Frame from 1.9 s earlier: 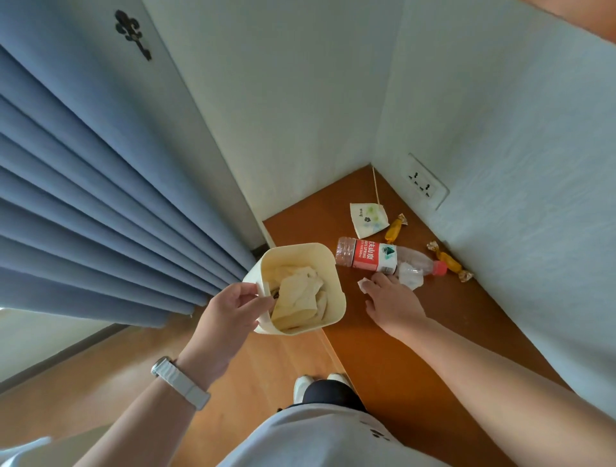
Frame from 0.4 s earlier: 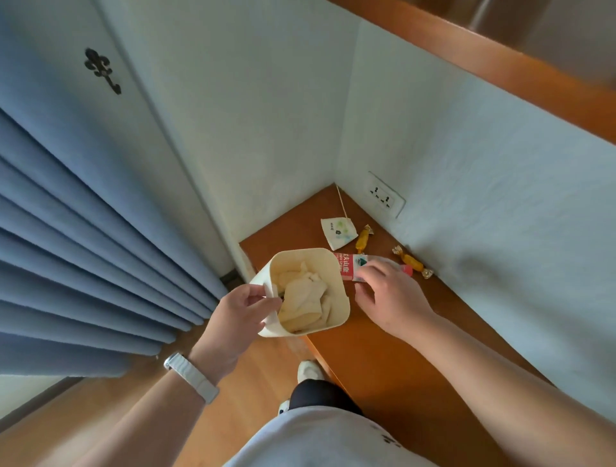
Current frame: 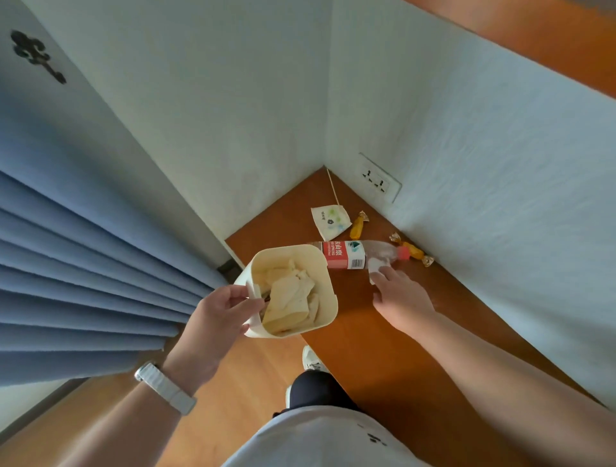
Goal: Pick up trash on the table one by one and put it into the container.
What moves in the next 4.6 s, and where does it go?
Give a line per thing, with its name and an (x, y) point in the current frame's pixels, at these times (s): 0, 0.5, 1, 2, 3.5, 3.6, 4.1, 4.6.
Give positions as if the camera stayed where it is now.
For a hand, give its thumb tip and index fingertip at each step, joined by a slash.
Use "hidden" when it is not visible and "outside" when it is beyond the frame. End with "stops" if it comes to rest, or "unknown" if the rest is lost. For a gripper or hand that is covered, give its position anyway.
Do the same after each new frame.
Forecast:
cream plastic container: (288, 291) (297, 280) (290, 298) (314, 288) (285, 271) (286, 269) (286, 253) (285, 245)
yellow wrapped candy: (413, 250) (413, 250) (413, 250) (405, 246) (291, 258) (272, 259) (266, 250) (265, 240)
yellow wrapped candy: (357, 227) (357, 227) (357, 227) (357, 227) (357, 227) (357, 227) (357, 227) (358, 242)
crumpled white tissue: (377, 268) (379, 286) hidden hidden hidden hidden hidden hidden
left hand: (261, 300)/(260, 296) (269, 289)/(269, 284) (265, 307)/(261, 303) (286, 296)/(284, 291) (262, 273)/(262, 273) (263, 270)/(261, 271) (262, 256)/(260, 256) (260, 250)/(259, 249)
right hand: (373, 292)/(370, 275) (383, 294)/(378, 287) (355, 286)/(357, 283) (406, 252)/(402, 240) (306, 251)/(300, 235) (312, 247)/(309, 231) (365, 240)/(353, 219) (366, 236)/(361, 226)

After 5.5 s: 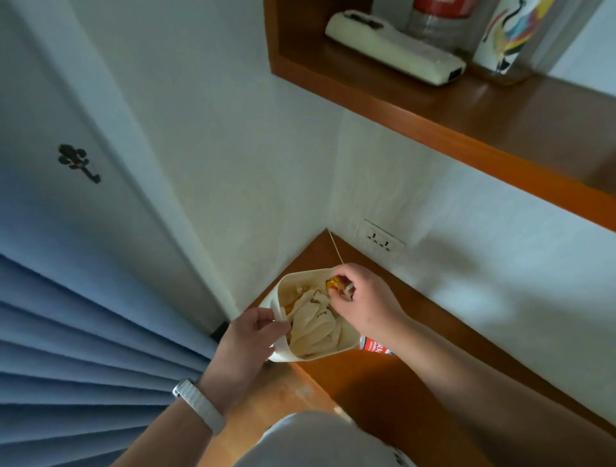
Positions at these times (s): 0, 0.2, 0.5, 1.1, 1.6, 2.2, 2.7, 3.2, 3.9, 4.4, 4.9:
cream plastic container: (312, 316) (299, 317) (286, 319) (292, 306) (294, 308) (298, 306) (301, 306) (299, 310) (302, 295) stops
flattened floral paper cup: (341, 279) (341, 279) (341, 279) (341, 279) (339, 283) (349, 292) (327, 276) (312, 294) (313, 283) stops
thin wooden stick: (336, 246) (336, 246) (336, 246) (336, 246) (336, 246) (336, 246) (336, 246) (336, 246) (336, 246) (335, 255) (357, 261)
yellow wrapped candy: (291, 305) (280, 305) (266, 306) (271, 295) (274, 299) (278, 300) (279, 300) (280, 304) (281, 290) (281, 292) hidden
yellow wrapped candy: (338, 285) (307, 308) (298, 315) (304, 298) (306, 301) (311, 300) (314, 299) hidden hidden hidden hidden
left hand: (290, 324)/(284, 318) (274, 325)/(268, 321) (262, 328)/(258, 323) (270, 316)/(267, 314) (274, 319)/(271, 318) (273, 318)/(275, 317) (276, 312)/(276, 314) (277, 319)/(274, 319) (282, 310)/(279, 309) (280, 309)/(277, 308) (278, 304)/(275, 302)
right hand: (329, 293)/(329, 279) (319, 298)/(320, 282) (325, 295)/(328, 279) (344, 287)/(353, 265) (340, 292)/(352, 269) (363, 283)/(364, 283) (346, 272)/(348, 269) (326, 281)/(335, 272) (348, 263)/(356, 265) (349, 272)/(355, 278) (367, 258)/(366, 252)

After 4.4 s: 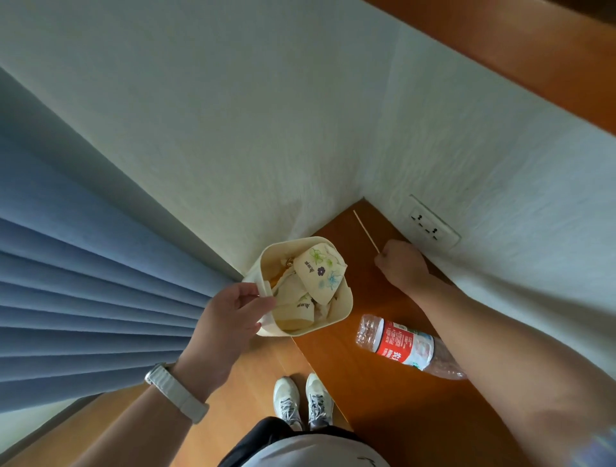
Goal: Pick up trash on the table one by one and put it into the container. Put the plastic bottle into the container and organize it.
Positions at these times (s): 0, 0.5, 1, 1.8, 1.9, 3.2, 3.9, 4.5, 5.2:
cream plastic container: (301, 287) (300, 286) (296, 290) (323, 288) (328, 288) (331, 303) (331, 317) (322, 290) (341, 270)
plastic bottle with red label and cap: (412, 348) (412, 348) (412, 348) (412, 348) (412, 348) (436, 297) (352, 306) (343, 295) (359, 266)
flattened floral paper cup: (321, 272) (322, 271) (317, 275) (346, 277) (351, 276) (354, 288) (360, 284) (353, 265) (374, 241)
thin wooden stick: (367, 232) (384, 252) (338, 260) hidden hidden hidden hidden hidden hidden
left hand: (272, 300)/(270, 297) (268, 294)/(268, 290) (261, 297)/(261, 294) (289, 288)/(287, 283) (293, 287)/(292, 285) (301, 299)/(300, 298) (317, 324)/(305, 308) (300, 298)/(296, 295) (313, 277)/(314, 271)
right hand: (379, 256)/(386, 264) (398, 252)/(397, 244) (341, 267)/(336, 265) (407, 315)/(416, 293) (419, 339)/(430, 310) (471, 365)/(496, 318) (373, 346)/(384, 304) (363, 328)/(377, 277) (369, 312)/(387, 280)

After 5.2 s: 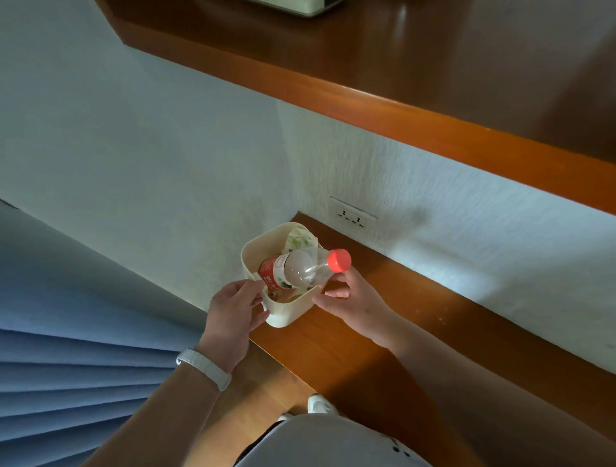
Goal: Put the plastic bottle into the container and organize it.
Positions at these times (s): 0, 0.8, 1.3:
cream plastic container: (282, 272) (289, 231) (284, 220)
plastic bottle with red label and cap: (300, 268) (301, 227) (298, 217)
flattened floral paper cup: (301, 241) (294, 205) (290, 196)
left hand: (260, 286)/(261, 282) (283, 247)/(274, 245) (294, 248)/(259, 215)
right hand: (311, 298)/(322, 269) (302, 250)/(321, 226) (291, 246)/(318, 216)

